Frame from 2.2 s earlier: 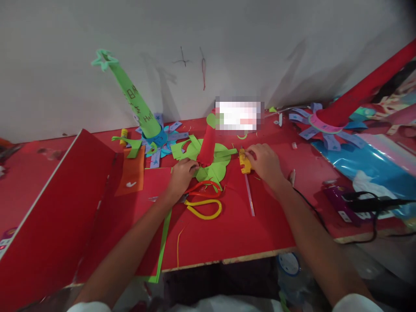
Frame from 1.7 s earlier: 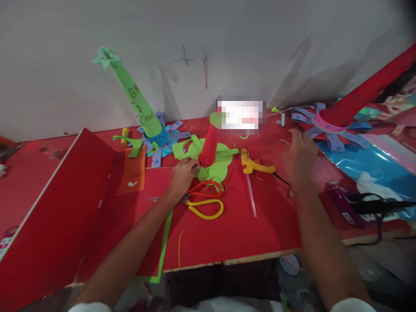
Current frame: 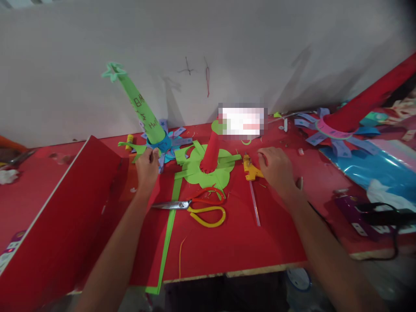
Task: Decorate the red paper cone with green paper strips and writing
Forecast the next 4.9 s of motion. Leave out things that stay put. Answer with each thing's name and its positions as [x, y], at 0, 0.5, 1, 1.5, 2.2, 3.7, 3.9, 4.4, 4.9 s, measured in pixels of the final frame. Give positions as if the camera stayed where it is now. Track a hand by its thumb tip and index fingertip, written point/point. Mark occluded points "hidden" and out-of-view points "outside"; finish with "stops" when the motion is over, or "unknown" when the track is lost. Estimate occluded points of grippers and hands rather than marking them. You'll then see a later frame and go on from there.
scissors with red and yellow handles: [196, 206] [196, 206] [198, 208] [192, 205] [171, 201] [154, 191] stops
white pen: [301, 184] [301, 184] [301, 184] [301, 184] [301, 184] [298, 182] [303, 155] [236, 177] [232, 168]
left hand: [157, 150]/[158, 160] [158, 154]/[162, 149] [217, 209]/[216, 199] [214, 205]/[219, 199] [185, 217]/[189, 220] [195, 161]/[198, 158] [195, 168]/[201, 165] [201, 178]/[208, 177] [200, 178]/[208, 178]
right hand: [261, 156]/[256, 155] [256, 158]/[251, 158] [251, 160]/[246, 160] [249, 161]/[245, 162] [249, 161]/[244, 161] [299, 183]/[295, 175] [302, 166]/[293, 158] [224, 174]/[217, 172] [220, 169]/[218, 172]

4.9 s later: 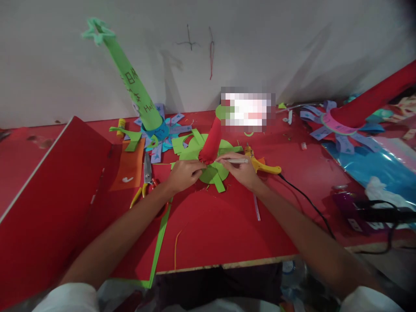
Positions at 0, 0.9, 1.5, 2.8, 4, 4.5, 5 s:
white pen: [235, 160] [227, 161] stops

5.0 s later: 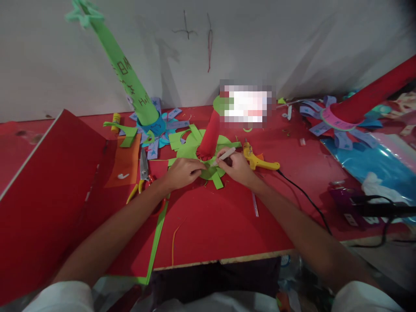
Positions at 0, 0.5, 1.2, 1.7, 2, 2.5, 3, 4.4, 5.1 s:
white pen: [226, 155] [225, 156] [226, 155] [225, 156] [223, 158] [223, 158] [222, 159] [233, 170] [234, 169]
left hand: [197, 168]/[207, 171] [197, 168]/[207, 170] [198, 169]/[207, 171] [199, 173]/[208, 176] [200, 173]/[208, 176] [199, 173]/[208, 176] [199, 173]/[209, 176] [201, 179]/[214, 184] [201, 179]/[213, 183]
right hand: [217, 160]/[218, 161] [217, 161]/[218, 162] [218, 160]/[220, 161] [217, 162]/[218, 164] [216, 163]/[217, 165] [216, 166]/[218, 168] [215, 166]/[217, 168] [220, 177]/[224, 176] [221, 176]/[226, 176]

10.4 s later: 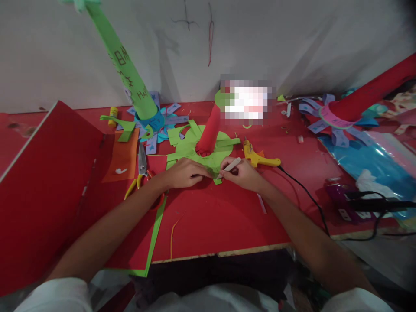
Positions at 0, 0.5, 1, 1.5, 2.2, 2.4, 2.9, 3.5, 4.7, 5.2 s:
red paper cone with green flower base: [207, 141] [207, 141] [207, 141] [207, 142] [208, 142] [208, 142] [211, 143] [206, 140] [193, 137] [199, 140]
white pen: [231, 166] [232, 165] [232, 165] [233, 163] [232, 163] [232, 164] [236, 162] [234, 164] [239, 164] [239, 162]
left hand: [200, 175]/[213, 179] [200, 175]/[213, 179] [200, 174]/[213, 179] [200, 175]/[212, 179] [199, 172]/[210, 176] [195, 159]/[205, 159] [214, 157]/[211, 128] [210, 145]/[205, 133] [198, 144]/[193, 121] [208, 148]/[197, 128]
right hand: [219, 172]/[223, 173] [220, 172]/[224, 173] [220, 172]/[224, 173] [221, 170]/[224, 171] [221, 169]/[225, 170] [221, 169]/[225, 170] [222, 166]/[225, 168] [220, 168]/[223, 170] [224, 165]/[226, 169] [226, 163]/[229, 170]

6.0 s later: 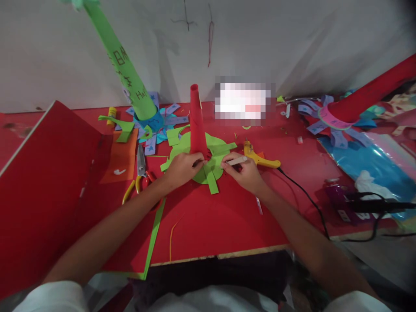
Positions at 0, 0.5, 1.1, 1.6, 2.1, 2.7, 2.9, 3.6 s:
white pen: [235, 162] [229, 162] [224, 164] stops
left hand: [204, 162]/[202, 165] [200, 167]/[202, 166] stops
right hand: [222, 163]/[222, 167] [218, 164]/[220, 164] [215, 166]/[213, 166] [216, 165]/[215, 165] [216, 168]/[214, 169] stops

